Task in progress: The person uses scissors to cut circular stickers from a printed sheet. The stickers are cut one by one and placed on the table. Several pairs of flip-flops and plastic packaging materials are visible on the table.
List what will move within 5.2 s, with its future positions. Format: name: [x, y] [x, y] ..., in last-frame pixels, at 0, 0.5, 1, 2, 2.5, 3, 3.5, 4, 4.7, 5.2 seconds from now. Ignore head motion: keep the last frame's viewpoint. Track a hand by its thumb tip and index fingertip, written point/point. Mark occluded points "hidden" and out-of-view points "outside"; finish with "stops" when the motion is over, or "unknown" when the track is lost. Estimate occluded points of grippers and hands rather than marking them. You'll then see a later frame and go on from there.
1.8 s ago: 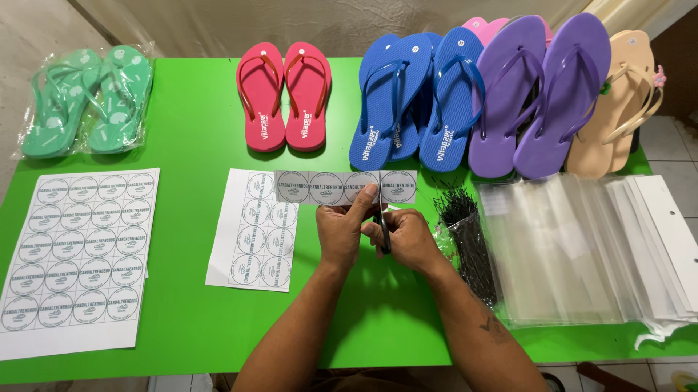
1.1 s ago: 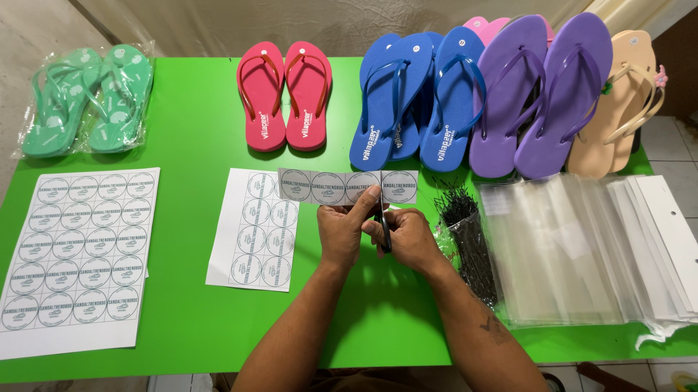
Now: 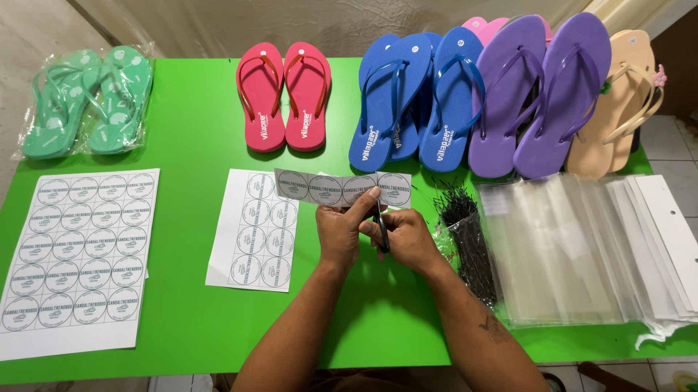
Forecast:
black-handled scissors: [382, 223] [384, 222] [405, 207] [409, 207] [424, 200] [427, 199] [428, 200] [376, 228] [384, 224] [385, 223]
strip of printed round stickers: [333, 188] [297, 173] [280, 168] [269, 168] [345, 182] [354, 176] [347, 171] [338, 168] [358, 177] [360, 177]
single cut sticker: [395, 189] [339, 170] [335, 187] [328, 194] [328, 194] hidden hidden hidden hidden hidden
left hand: [372, 192]/[372, 194] [320, 172]/[313, 168] [322, 181]/[315, 179] [315, 175]/[311, 176] [387, 208]/[386, 196] [359, 185]/[360, 186] [351, 181]/[353, 181] [344, 178]/[345, 173] [365, 187]/[366, 183] [366, 187]/[369, 185]
right hand: [363, 227]/[377, 244] [366, 233]/[374, 246] [391, 212]/[384, 229] [389, 212]/[382, 218] [396, 197]/[416, 183] [398, 198]/[418, 181] [417, 196]/[400, 189] [364, 242]/[371, 256] [370, 233]/[372, 240] [370, 231]/[374, 242]

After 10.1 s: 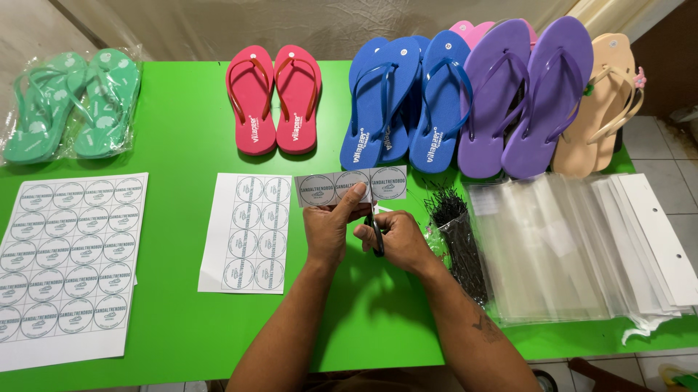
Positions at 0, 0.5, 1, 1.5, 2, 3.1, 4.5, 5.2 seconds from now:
strip of printed round stickers: [351, 186] [351, 185] [350, 186] [350, 185] [347, 187] [353, 192] [338, 193] [291, 179]
single cut sticker: hidden hidden hidden hidden hidden hidden [385, 194] [321, 178]
left hand: [358, 189]/[359, 187] [358, 188]/[358, 187] [358, 188]/[358, 187] [356, 186]/[358, 186] [357, 186]/[358, 187] [362, 190]/[361, 190] [365, 195]/[363, 191] [308, 179]/[302, 177]

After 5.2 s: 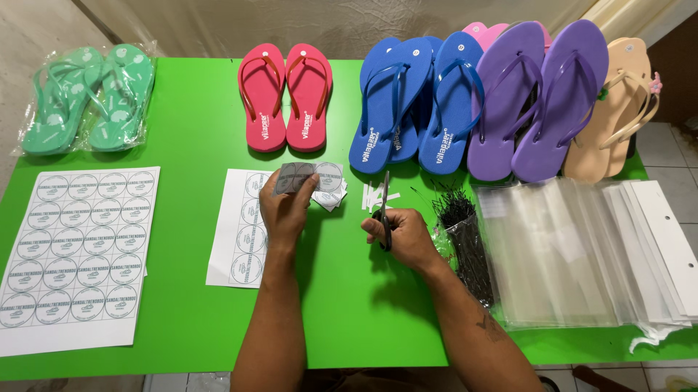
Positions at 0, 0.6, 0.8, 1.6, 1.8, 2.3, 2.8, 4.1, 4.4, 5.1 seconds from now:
black-handled scissors: [384, 215] [386, 211] [386, 213] [410, 205] [422, 202] [422, 202] [438, 196] [380, 228] stops
strip of printed round stickers: [298, 177] [295, 178] [294, 179] [354, 196] [366, 198] [366, 186] [379, 186] [368, 173] [376, 180] [379, 180]
left hand: [315, 178]/[309, 176] [316, 187]/[308, 188] [315, 184]/[308, 184] [382, 201]/[381, 194] [398, 211]/[394, 205] [353, 184]/[351, 187] [371, 190]/[371, 191] [354, 182]/[358, 179] [363, 186]/[364, 186] [364, 187]/[364, 187]
right hand: [363, 223]/[372, 237] [366, 220]/[375, 237] [365, 221]/[373, 237] [384, 202]/[393, 199] [398, 198]/[421, 187] [397, 198]/[417, 187] [412, 188]/[435, 180] [368, 235]/[371, 251] [368, 231]/[373, 247] [372, 228]/[374, 245]

